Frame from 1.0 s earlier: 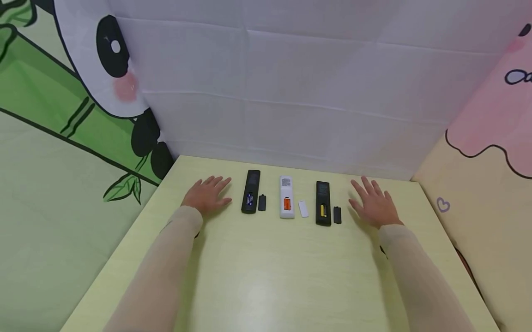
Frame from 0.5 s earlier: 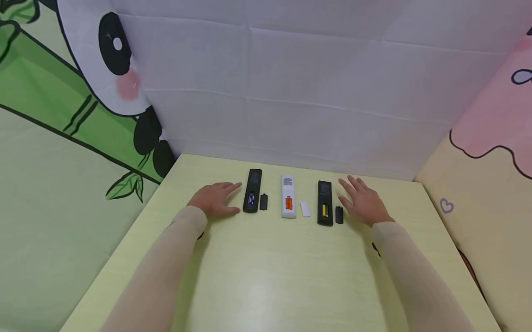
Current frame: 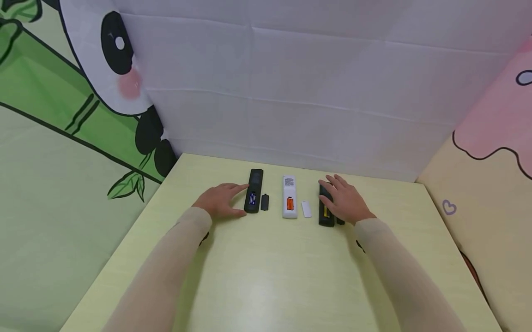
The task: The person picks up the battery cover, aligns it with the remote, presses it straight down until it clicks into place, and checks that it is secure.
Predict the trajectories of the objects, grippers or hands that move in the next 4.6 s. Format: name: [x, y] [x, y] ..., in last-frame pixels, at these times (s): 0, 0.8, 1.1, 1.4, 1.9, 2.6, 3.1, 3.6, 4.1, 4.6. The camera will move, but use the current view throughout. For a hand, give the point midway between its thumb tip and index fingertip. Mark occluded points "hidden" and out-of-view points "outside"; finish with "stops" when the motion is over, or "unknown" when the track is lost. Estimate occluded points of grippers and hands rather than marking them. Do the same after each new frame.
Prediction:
black battery cover: [265, 202] [265, 202] [265, 202] [264, 204] [269, 205] [275, 211] [269, 207] [264, 202] [260, 201] [256, 199]
right hand: [313, 189] [277, 193] [266, 197] [260, 198] [260, 198] [262, 201] [261, 196] [259, 191] [255, 190] [252, 187]

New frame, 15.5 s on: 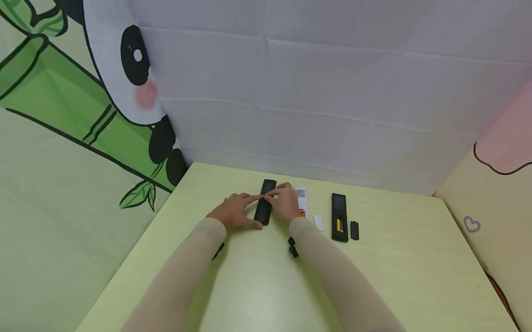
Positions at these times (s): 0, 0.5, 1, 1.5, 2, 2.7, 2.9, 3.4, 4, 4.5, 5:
white battery cover: [318, 222] [318, 222] [318, 222] [318, 222] [318, 223] [315, 222] [314, 221] [312, 217] [310, 216] stops
left hand: [255, 210] [270, 210] [289, 217] stops
right hand: [257, 196] [275, 189] [294, 189] [307, 207] [308, 213] [306, 212] [304, 210] [303, 207] stops

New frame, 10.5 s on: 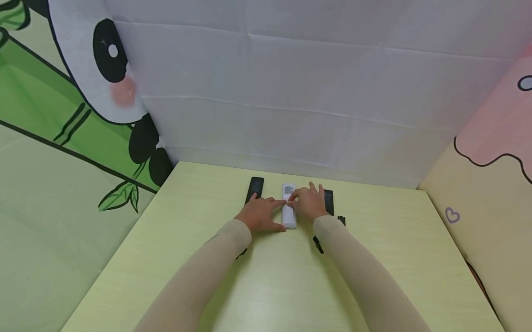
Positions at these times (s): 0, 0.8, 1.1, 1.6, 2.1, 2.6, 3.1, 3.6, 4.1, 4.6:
right hand: [281, 203] [281, 204] [281, 203] [281, 204] [281, 204] [282, 204] [283, 204] [292, 198] [302, 197] [317, 202]

